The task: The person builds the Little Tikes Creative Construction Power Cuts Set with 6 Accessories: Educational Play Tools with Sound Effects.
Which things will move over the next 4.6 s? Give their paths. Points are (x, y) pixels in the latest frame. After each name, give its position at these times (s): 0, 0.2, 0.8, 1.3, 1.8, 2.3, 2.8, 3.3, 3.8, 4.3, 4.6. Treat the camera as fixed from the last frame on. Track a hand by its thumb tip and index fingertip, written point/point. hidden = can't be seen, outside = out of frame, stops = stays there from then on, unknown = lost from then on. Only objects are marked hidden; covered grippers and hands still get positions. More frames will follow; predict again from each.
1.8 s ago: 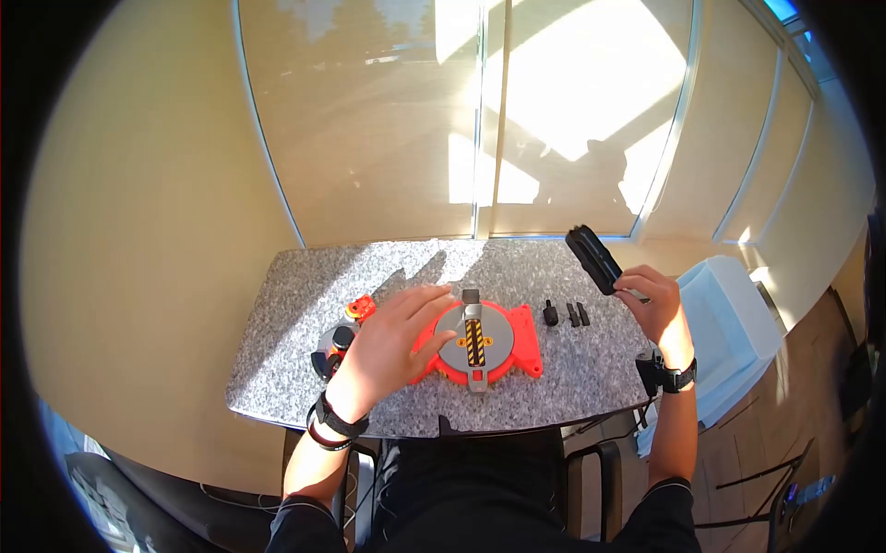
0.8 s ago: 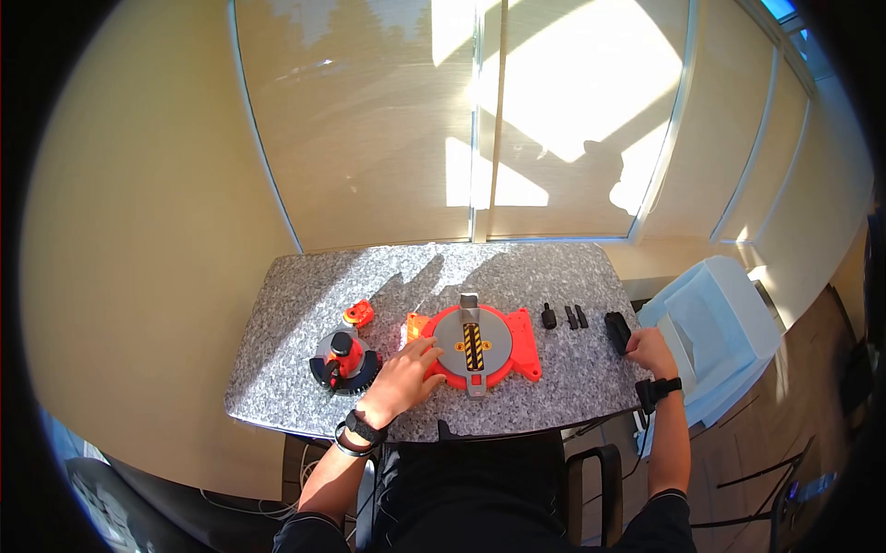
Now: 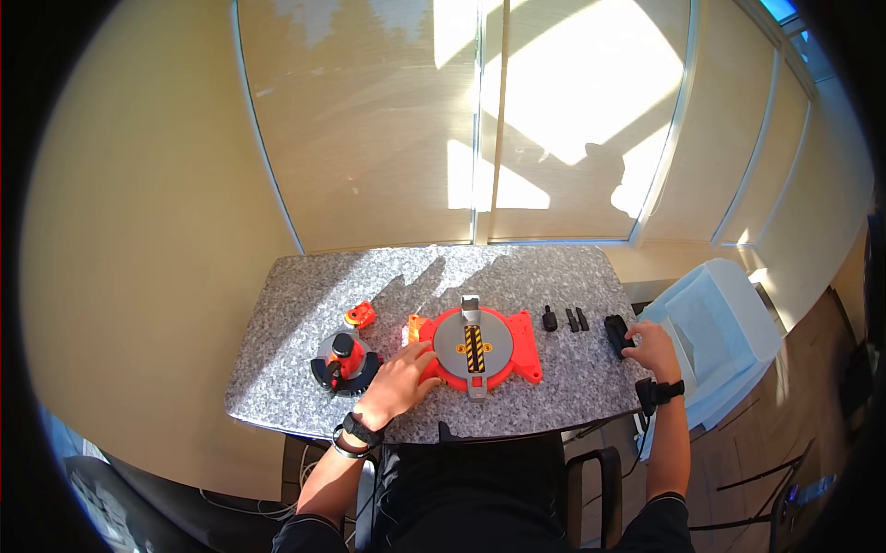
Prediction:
black screw-in knob: (550, 321) (550, 321) (550, 321) (547, 314) (546, 318) (546, 322) (535, 344) (540, 338) (533, 323) (524, 309) (534, 311)
left hand: (437, 379)/(434, 350) (435, 377)/(432, 349) (436, 377)/(433, 349) (439, 373)/(438, 345) (425, 373)/(419, 332) (427, 371)/(415, 336) (417, 371)/(419, 351) (428, 382)/(427, 366) (438, 394)/(435, 376) (446, 392)/(440, 377) (446, 392)/(448, 364)
right hand: (625, 352)/(631, 337) (616, 343)/(621, 328) (573, 334)/(579, 319) (544, 321)/(548, 305) (542, 324)/(544, 311) (547, 327)/(544, 309) (535, 349)/(535, 320) (541, 343)/(539, 316) (535, 326)/(531, 302) (526, 312)/(523, 292) (532, 316)/(531, 303)

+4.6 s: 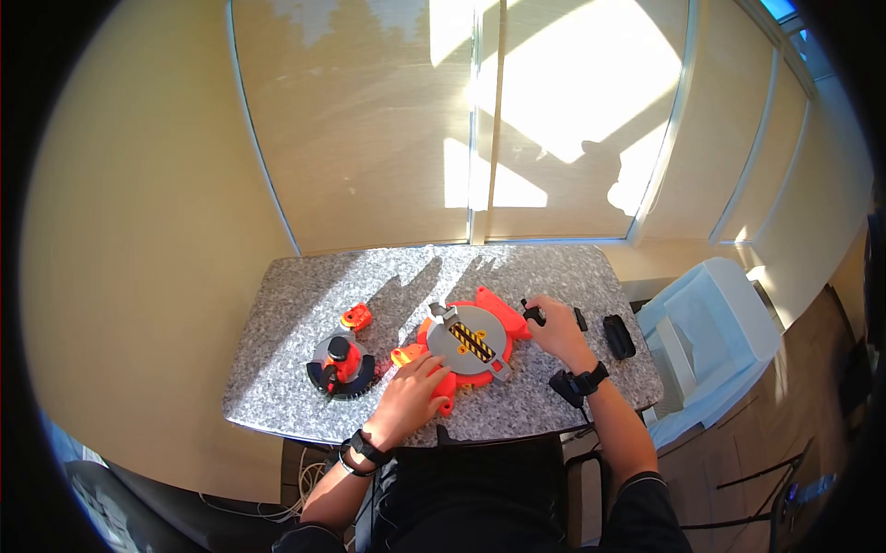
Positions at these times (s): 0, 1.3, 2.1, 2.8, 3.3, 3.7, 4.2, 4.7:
black screw-in knob: (533, 314) (529, 386) stops
left hand: (444, 395)/(446, 366) (443, 394)/(454, 360) (444, 393)/(454, 361) (445, 393)/(453, 362) (445, 392)/(452, 362) (447, 393)/(453, 363) (469, 386)/(483, 360) (463, 381)/(498, 361)
right hand: (530, 317)/(529, 304) (530, 396)/(525, 375) (523, 397)/(525, 376) stops

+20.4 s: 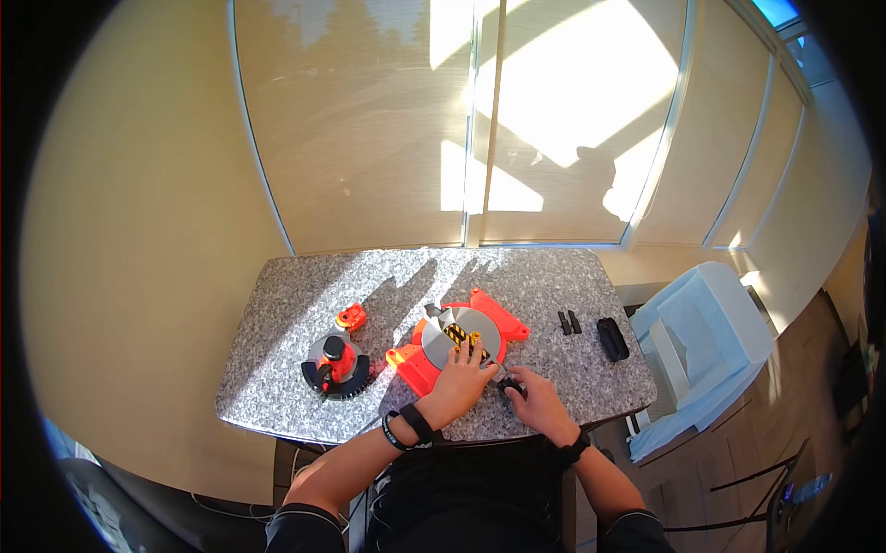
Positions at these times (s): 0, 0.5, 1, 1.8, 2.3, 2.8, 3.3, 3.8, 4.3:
black screw-in knob: (511, 387) (510, 388) (511, 388) (512, 386) (510, 386) (507, 385) (508, 388) (505, 391) (471, 413)
right hand: (507, 391)/(511, 369) (503, 394)/(511, 372) (502, 392)/(510, 369) (506, 385)/(512, 370) (507, 385)/(512, 371) (506, 381)/(511, 369) (524, 339)/(519, 320) (518, 341)/(512, 321) (520, 367)/(521, 350)

